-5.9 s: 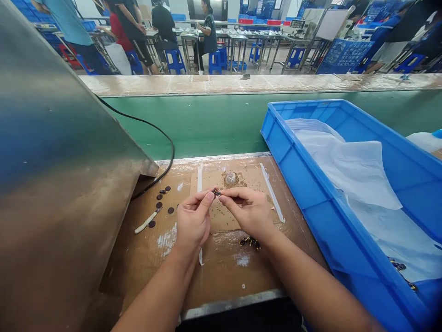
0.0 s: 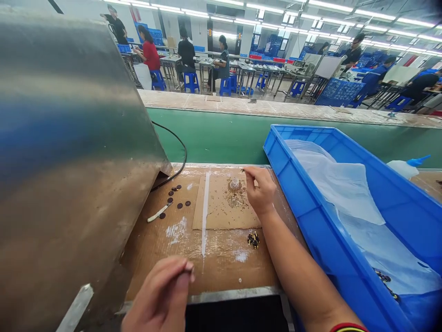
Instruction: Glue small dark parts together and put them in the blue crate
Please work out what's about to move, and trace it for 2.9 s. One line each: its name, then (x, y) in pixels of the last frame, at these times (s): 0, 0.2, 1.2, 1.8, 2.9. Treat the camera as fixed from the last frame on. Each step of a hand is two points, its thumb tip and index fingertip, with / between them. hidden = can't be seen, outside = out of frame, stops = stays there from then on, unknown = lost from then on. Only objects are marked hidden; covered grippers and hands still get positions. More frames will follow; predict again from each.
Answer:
dark round disc: hidden (220, 216) (226, 194) stops
small dark and gold part: (243, 170) (255, 167) (235, 195) (235, 193) (228, 194)
right hand: (245, 175)/(240, 171) (258, 170)/(255, 166) (237, 192)/(235, 192) (239, 192)/(236, 191) (232, 201)/(228, 193)

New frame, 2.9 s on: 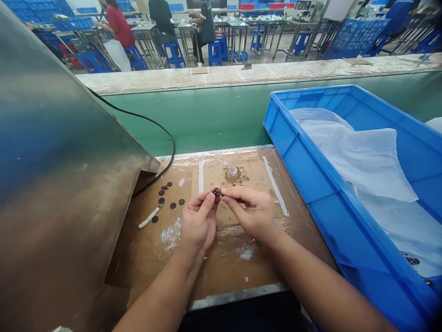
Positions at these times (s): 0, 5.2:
right hand: (226, 201)/(220, 193) (235, 168)/(228, 167)

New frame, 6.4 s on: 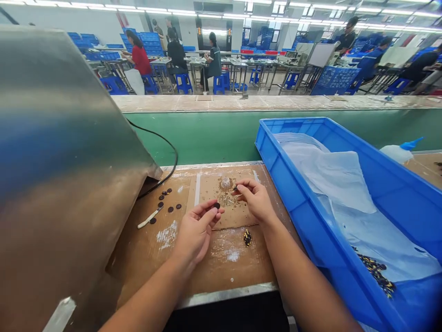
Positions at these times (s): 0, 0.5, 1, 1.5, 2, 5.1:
dark round disc: (217, 206) (216, 193) (214, 195) (208, 194) (210, 195) hidden
small dark and gold part: (235, 188) (224, 197) (222, 196) (216, 195) (214, 195) hidden
left hand: (221, 209)/(216, 201) (219, 196)/(216, 193) (214, 197)/(213, 193) (207, 193)/(207, 194) (208, 194)/(207, 195) unknown
right hand: (237, 186)/(236, 185) (226, 193)/(225, 194) (224, 195)/(222, 194) (220, 202)/(218, 195) (218, 202)/(214, 196) outside

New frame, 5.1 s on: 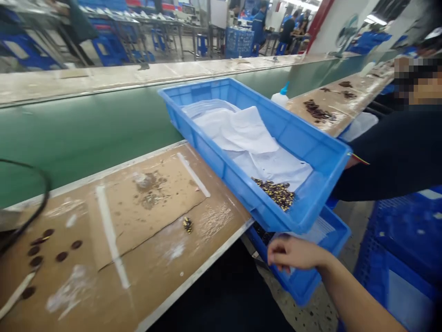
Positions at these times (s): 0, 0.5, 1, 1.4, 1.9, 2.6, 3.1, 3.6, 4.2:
dark round disc: hidden hidden hidden (112, 213) (110, 215) (111, 211) (114, 212) (85, 221) (85, 221)
small dark and gold part: hidden hidden (161, 185) (130, 172) (129, 175) (119, 175) (116, 210) (95, 216) (90, 221)
right hand: (272, 261)/(272, 266) (184, 227)/(181, 223) (158, 190)/(162, 186) (132, 173)/(129, 172) (132, 175)/(127, 175) (124, 171)/(123, 169) (114, 206)/(124, 203) (102, 221)/(97, 213) (102, 224)/(94, 218)

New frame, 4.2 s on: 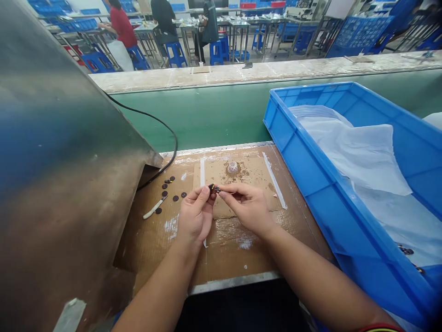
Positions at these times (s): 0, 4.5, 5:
small dark and gold part: hidden (250, 191) (232, 161)
right hand: (222, 196)/(218, 188) (252, 195)/(246, 191) (235, 161)/(231, 160)

